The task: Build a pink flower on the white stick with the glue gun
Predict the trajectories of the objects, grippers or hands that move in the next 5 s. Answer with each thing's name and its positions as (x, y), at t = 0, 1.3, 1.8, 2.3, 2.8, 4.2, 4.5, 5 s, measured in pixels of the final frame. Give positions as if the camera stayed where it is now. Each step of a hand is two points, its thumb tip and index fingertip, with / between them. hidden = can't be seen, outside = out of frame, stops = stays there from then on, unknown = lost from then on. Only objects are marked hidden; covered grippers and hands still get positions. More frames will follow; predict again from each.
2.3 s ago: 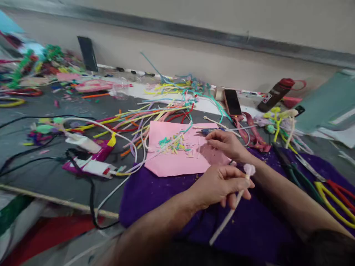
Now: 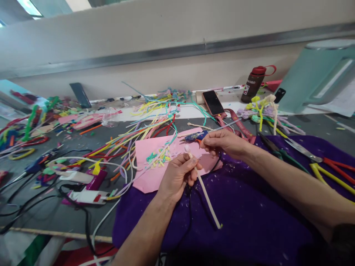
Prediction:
white stick with pink flower: (203, 188) (205, 191) (205, 193) (205, 199) (206, 199) (203, 194) (204, 194) (205, 199)
small pink petal: (201, 143) (198, 160) (199, 162) (201, 164) (204, 168) hidden hidden hidden
left hand: (197, 159)/(197, 165) (198, 160)/(198, 166) (198, 162)/(198, 168) (199, 165)/(197, 169) (201, 167)/(200, 171) (197, 160)/(199, 167) (198, 161)/(198, 166) (201, 164)/(202, 173)
right hand: (204, 143)/(203, 149) (203, 159)/(201, 163) (202, 164)/(202, 164) (205, 164)/(203, 165) (208, 167)/(207, 169) (203, 165)/(197, 165) (213, 133)/(212, 134) (206, 146)/(210, 144)

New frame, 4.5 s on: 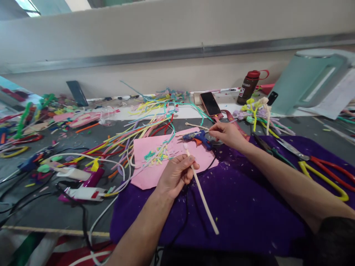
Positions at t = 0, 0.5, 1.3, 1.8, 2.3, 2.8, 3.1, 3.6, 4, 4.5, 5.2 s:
white stick with pink flower: (200, 188) (201, 193) (197, 194) (192, 194) (192, 191) (189, 185) stops
blue hot glue gun: (196, 137) (194, 137) (182, 117) (207, 117) (207, 133) (211, 136) (211, 139) stops
left hand: (194, 157)/(195, 163) (198, 160)/(199, 169) (187, 157)/(189, 161) (185, 156)/(187, 161) (185, 155)/(187, 159) (181, 153)/(184, 157) (179, 152)/(182, 157) (180, 153)/(183, 158) stops
right hand: (209, 132)/(209, 133) (203, 145)/(206, 143) (210, 127)/(206, 126) (220, 136)/(215, 134) (211, 155)/(206, 144) (217, 150)/(211, 154) (217, 155)/(210, 155) (218, 158)/(218, 160) (216, 157)/(216, 160) (215, 156)/(216, 157) (216, 155)/(214, 154)

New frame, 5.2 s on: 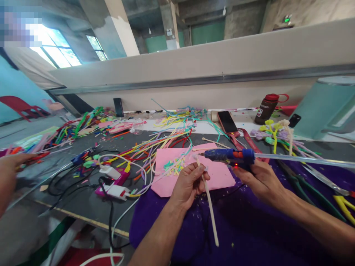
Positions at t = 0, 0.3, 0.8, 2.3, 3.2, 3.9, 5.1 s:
white stick with pink flower: (209, 198) (209, 198) (209, 198) (211, 199) (215, 214) (206, 213) (204, 215)
blue hot glue gun: (234, 157) (232, 159) (232, 159) (220, 161) stops
left hand: (203, 166)/(204, 171) (203, 166)/(205, 169) (203, 166)/(205, 168) (207, 167)/(208, 174) (219, 177)/(219, 188) (224, 188)/(227, 200) (224, 189)/(227, 200)
right hand: (236, 171)/(233, 170) (234, 172)/(234, 174) (235, 173)/(234, 175) (228, 164)/(227, 158) (227, 183)/(223, 183) (234, 175)/(235, 176) (232, 181)/(231, 183)

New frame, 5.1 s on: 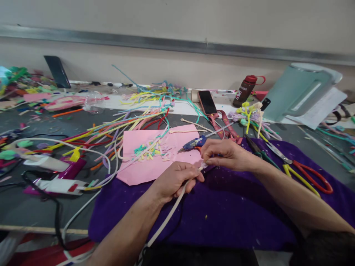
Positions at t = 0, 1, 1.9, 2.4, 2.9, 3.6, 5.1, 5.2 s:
white stick with pink flower: (177, 201) (183, 196) (192, 189) (196, 180) (167, 175) (152, 172) (171, 187) (171, 186)
left hand: (200, 172)/(203, 182) (196, 164)/(201, 174) (199, 165)/(203, 169) (194, 160)/(200, 159) (165, 146)/(173, 149) (155, 143)/(164, 146) (182, 153)/(182, 162) (182, 153)/(183, 162)
right hand: (208, 164)/(207, 165) (211, 146)/(205, 147) (201, 159)/(201, 163) (190, 170)/(192, 183) (195, 163)/(193, 169) (178, 159)/(177, 161) (193, 148)/(190, 147) (191, 151)/(189, 149)

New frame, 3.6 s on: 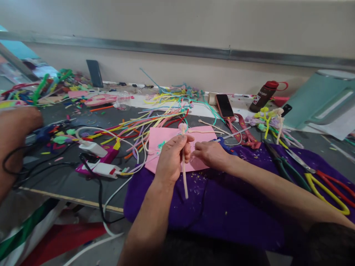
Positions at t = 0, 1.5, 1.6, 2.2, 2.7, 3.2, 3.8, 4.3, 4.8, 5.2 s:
white stick with pink flower: (184, 162) (199, 177) (199, 177) (200, 179) (198, 179) (199, 177) (199, 177) (199, 177) (197, 173) (198, 174)
small pink petal: hidden (215, 143) (213, 147) (212, 150) (212, 150) (214, 154) (215, 157) (217, 159) hidden hidden
left hand: (188, 137)/(194, 140) (209, 148)/(207, 157) (209, 148)/(208, 157) (210, 150)/(210, 156) (211, 150)/(210, 155) (216, 155)/(213, 163) (214, 157)/(213, 164) (216, 158)/(215, 164) (210, 151)/(208, 158) (212, 151)/(209, 159)
right hand: (199, 155)/(197, 157) (218, 145)/(215, 144) (216, 148)/(213, 146) (213, 154)/(213, 151) (215, 152)/(214, 152) (218, 158)/(218, 159) (220, 158)/(217, 159) (221, 158)/(216, 160) (232, 141)/(231, 143) (224, 149)/(229, 151)

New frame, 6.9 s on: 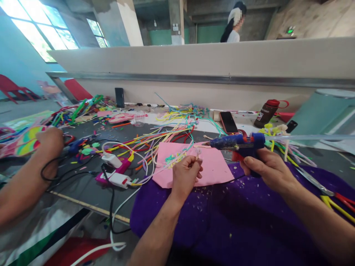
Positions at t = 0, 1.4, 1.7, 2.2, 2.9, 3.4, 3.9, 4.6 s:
white stick with pink flower: (197, 157) (191, 186) stops
blue hot glue gun: (240, 144) (234, 151) (232, 151) (232, 151) (228, 154) (228, 155) (227, 157) (232, 149)
right hand: (245, 159)/(236, 159) (235, 167)/(230, 165) (233, 168)/(229, 164) (233, 167)/(229, 162) (231, 170)/(229, 167) (231, 171)/(228, 167) (230, 171)/(229, 169) (234, 165)/(233, 169)

